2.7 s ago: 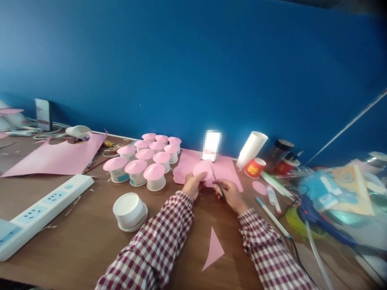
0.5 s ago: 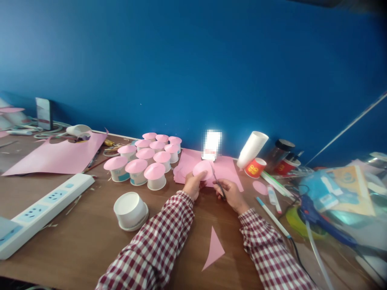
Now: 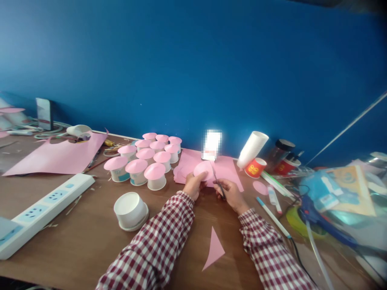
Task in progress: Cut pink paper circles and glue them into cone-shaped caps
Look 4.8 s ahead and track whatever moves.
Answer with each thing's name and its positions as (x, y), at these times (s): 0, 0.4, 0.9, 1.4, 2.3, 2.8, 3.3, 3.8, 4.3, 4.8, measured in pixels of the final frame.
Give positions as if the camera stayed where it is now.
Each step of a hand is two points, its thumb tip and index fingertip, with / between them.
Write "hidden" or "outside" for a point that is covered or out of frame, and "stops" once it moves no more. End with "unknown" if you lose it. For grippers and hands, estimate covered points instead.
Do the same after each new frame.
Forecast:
round pink paper piece: (204, 170) (204, 170) (203, 170) (203, 170) (202, 171) (202, 171) (203, 171) (207, 176) (209, 178) (213, 180)
dark-handled scissors: (218, 181) (218, 181) (218, 181) (218, 181) (218, 182) (218, 182) (221, 184) (224, 184) (226, 184) (228, 178)
left hand: (208, 171)/(206, 172) (208, 171)/(206, 171) (208, 171)/(206, 171) (208, 171)/(205, 171) (208, 171)/(205, 172) (208, 172)/(205, 171) (206, 171)/(205, 171) (211, 175)/(209, 175) (214, 178)/(212, 178) (218, 181)/(214, 180)
right hand: (213, 186)/(213, 183) (214, 186)/(213, 183) (214, 186)/(214, 184) (215, 186)/(214, 183) (215, 187)/(214, 185) (215, 186)/(215, 186) (219, 186)/(217, 188) (220, 185)/(217, 186) (220, 184)/(220, 187) (221, 181)/(223, 174)

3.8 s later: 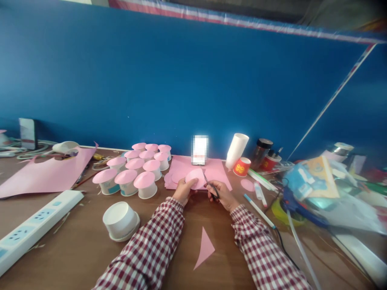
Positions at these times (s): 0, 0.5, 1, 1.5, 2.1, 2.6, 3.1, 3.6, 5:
round pink paper piece: (195, 179) (198, 181) (201, 183) (204, 183) (200, 179) (199, 176) (199, 177) (197, 174) (197, 173)
dark-handled scissors: (211, 185) (213, 185) (215, 179) (216, 177) (214, 177) (213, 178) (214, 178) (213, 178) (209, 179)
left hand: (199, 178)/(197, 178) (202, 180)/(200, 181) (205, 183)/(203, 182) (206, 183)/(205, 180) (204, 179)/(203, 178) (202, 177)/(202, 177) (203, 178)/(202, 177) (198, 174)/(195, 176) (199, 174)/(196, 175)
right hand: (207, 186)/(205, 188) (207, 186)/(208, 188) (208, 182)/(211, 175) (210, 180)/(212, 175) (210, 178)/(210, 176) (209, 178)/(209, 177) (209, 178)/(208, 177) (209, 179)/(208, 177) (205, 182)/(205, 178)

